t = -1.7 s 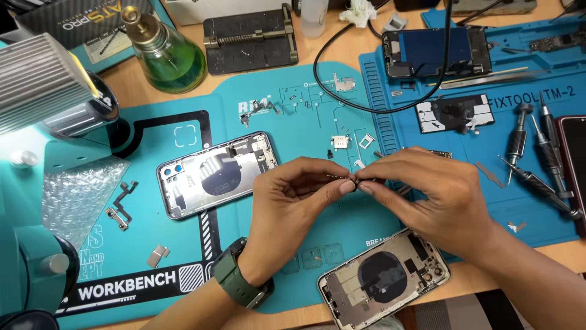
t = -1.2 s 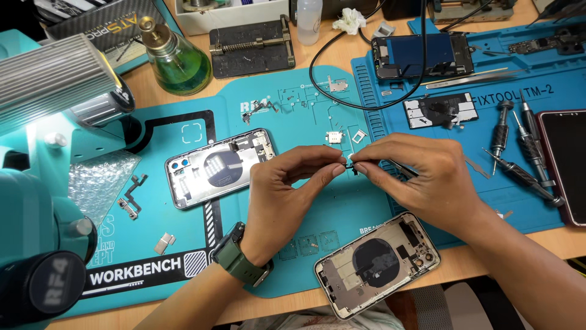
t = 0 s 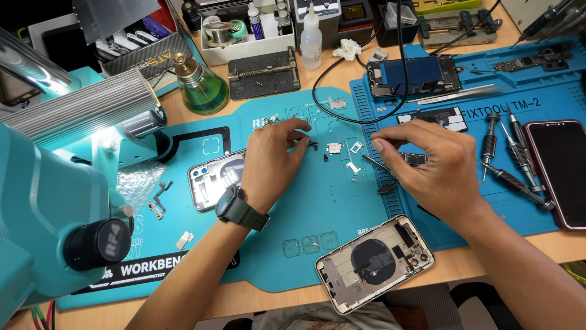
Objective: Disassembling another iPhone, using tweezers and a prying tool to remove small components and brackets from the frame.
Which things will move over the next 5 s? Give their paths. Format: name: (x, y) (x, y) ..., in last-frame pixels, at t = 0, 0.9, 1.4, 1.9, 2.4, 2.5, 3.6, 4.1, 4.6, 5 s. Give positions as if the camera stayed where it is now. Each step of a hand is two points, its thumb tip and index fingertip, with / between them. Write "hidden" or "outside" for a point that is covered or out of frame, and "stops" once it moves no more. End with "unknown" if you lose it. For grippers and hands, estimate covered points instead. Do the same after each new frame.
metal tweezers: (389, 171) (389, 171) (402, 174) (485, 175) (456, 212) (456, 212) (454, 214) (450, 206) (433, 197) (433, 192)
left hand: (304, 138)/(310, 131) (314, 155)/(315, 130) (390, 298)/(374, 249) (384, 285)/(368, 248) (375, 277)/(367, 251) stops
right hand: (376, 142)/(375, 139) (420, 111)/(422, 106) (418, 194)/(416, 167) (452, 186)/(464, 180) (430, 223)/(435, 214) (432, 223)/(438, 216) (427, 227)/(435, 222) (430, 224)/(431, 213) (411, 219)/(415, 210) (411, 213)/(412, 208)

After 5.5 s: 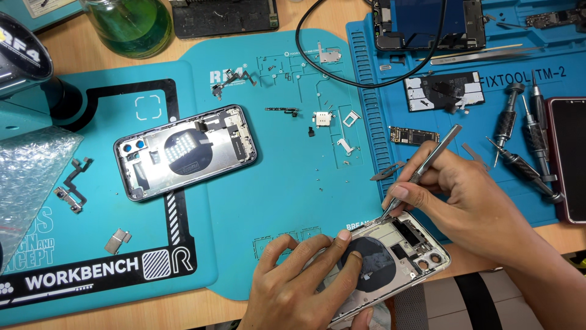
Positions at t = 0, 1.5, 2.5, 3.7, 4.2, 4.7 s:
metal tweezers: (421, 171) (411, 170) (416, 181) (434, 177) (427, 183) (417, 185)
left hand: (370, 299)/(357, 260) (371, 305)/(359, 267) (372, 312)/(358, 267) stops
right hand: (395, 188)/(399, 186) (389, 180)/(392, 180) (396, 204)/(395, 195) (409, 199)/(411, 192) (402, 206)/(403, 196) (396, 207)/(396, 201)

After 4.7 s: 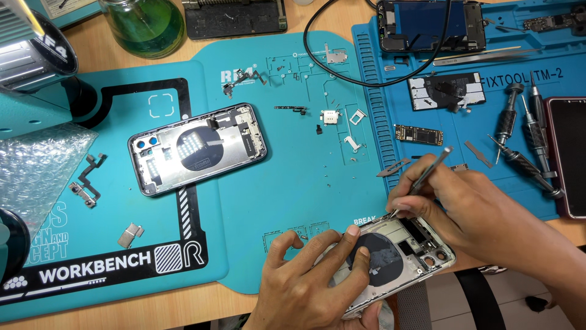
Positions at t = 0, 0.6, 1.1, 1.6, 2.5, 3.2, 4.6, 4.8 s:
metal tweezers: (421, 181) (382, 185) (375, 174) (422, 172) (417, 170) (415, 169) (464, 198) (463, 200)
left hand: (380, 297)/(364, 259) (379, 300)/(364, 260) (375, 299)/(361, 263) (368, 288)/(359, 265) (370, 296)/(359, 267) (371, 299)/(360, 268) (366, 285)/(360, 269) (366, 290)/(359, 267)
right hand: (401, 202)/(400, 197) (381, 213)/(388, 195) (376, 205)/(377, 184) (404, 190)/(405, 185) (399, 181)/(402, 184) (398, 181)/(400, 185) (418, 219)/(434, 204) (418, 220)/(438, 206)

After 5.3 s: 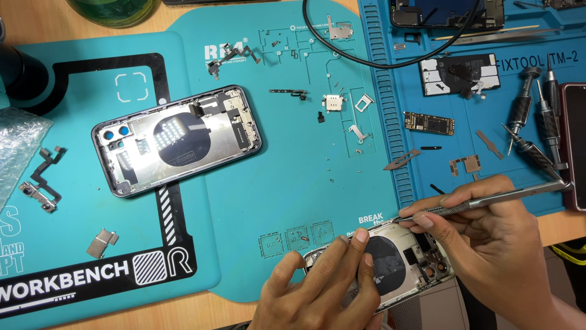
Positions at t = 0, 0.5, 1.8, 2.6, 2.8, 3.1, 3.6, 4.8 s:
metal tweezers: (480, 203) (480, 208) (480, 213) (468, 224) (467, 225) (462, 212) (458, 200) (445, 191)
left hand: (375, 294)/(368, 274) (374, 290)/(368, 275) (375, 307)/(367, 274) (381, 311)/(369, 271) stops
right hand: (424, 218)/(446, 207) (424, 218)/(445, 209) (423, 226)/(442, 216) (416, 235)/(429, 227) (415, 233)/(431, 227) (411, 225)/(412, 219) (413, 217)/(429, 207) (408, 211)/(427, 201)

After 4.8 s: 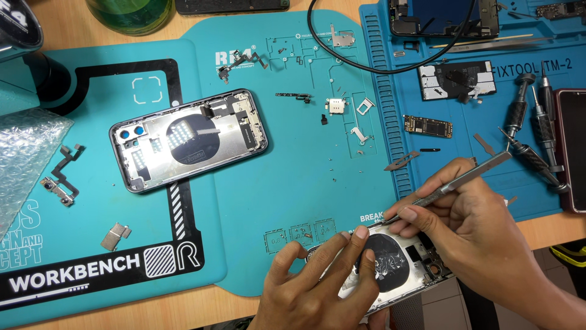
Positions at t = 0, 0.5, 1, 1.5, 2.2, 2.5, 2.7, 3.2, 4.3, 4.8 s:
metal tweezers: (443, 191) (445, 191) (452, 192) (515, 189) (482, 198) (476, 207) (486, 232) (502, 234) (494, 244) (495, 244)
left hand: (381, 301)/(370, 267) (382, 298)/(372, 268) (377, 291)/(370, 267) (385, 305)/(370, 267) (387, 308)/(371, 266) (382, 305)/(370, 267) (383, 305)/(371, 265) (389, 305)/(372, 262) (384, 300)/(370, 264) (381, 311)/(383, 230)
right hand: (408, 210)/(426, 200) (406, 208)/(419, 202) (410, 214)/(425, 203) (459, 197)/(486, 187) (435, 219)/(452, 199) (427, 223)/(439, 207) (432, 232)/(444, 216) (442, 223)/(438, 208) (437, 234)/(437, 224) (474, 229)/(468, 222)

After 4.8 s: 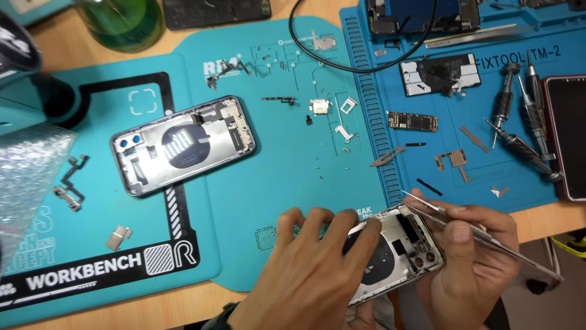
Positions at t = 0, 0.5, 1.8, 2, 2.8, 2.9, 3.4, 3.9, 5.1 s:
gold iPhone back housing: (374, 258) (379, 259) (368, 267) (366, 267) stops
metal tweezers: (481, 236) (504, 243) (484, 237) (483, 248) (479, 263) (479, 263) (478, 270) (479, 274) (479, 247)
left hand: (373, 304)/(372, 225) (386, 315)/(386, 218) (383, 307)/(387, 234) (382, 311)/(387, 233) (378, 313)/(375, 251) (379, 311)/(376, 249) (378, 308)/(375, 248) (375, 309)/(373, 254) (380, 309)/(378, 252)
right hand: (459, 221)/(455, 215) (480, 226)/(475, 217) (432, 242)/(456, 225) (428, 248)/(434, 237) (435, 271)/(416, 246) (435, 268)/(416, 245) (454, 281)/(418, 252) (448, 276)/(420, 251) (425, 249)/(425, 232)

